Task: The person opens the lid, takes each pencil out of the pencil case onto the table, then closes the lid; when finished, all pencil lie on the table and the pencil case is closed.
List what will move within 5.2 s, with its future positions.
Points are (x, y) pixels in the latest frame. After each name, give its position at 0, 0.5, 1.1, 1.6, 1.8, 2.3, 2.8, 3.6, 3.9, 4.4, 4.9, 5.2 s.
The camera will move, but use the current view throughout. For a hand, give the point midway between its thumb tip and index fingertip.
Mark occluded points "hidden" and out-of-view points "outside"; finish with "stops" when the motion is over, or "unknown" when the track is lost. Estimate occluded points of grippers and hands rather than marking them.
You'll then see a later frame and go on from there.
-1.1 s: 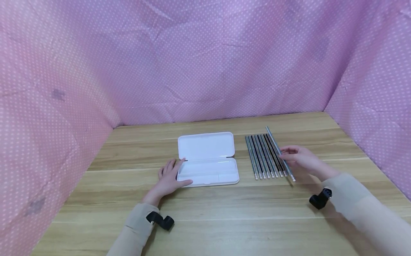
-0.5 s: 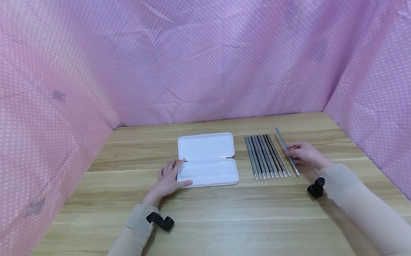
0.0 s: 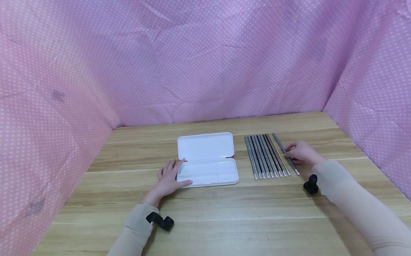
right hand: (285, 155) (284, 155) (282, 154) (282, 154) (282, 154) (277, 149) (247, 144) (212, 139) (210, 141) (212, 142) (213, 148) (213, 151)

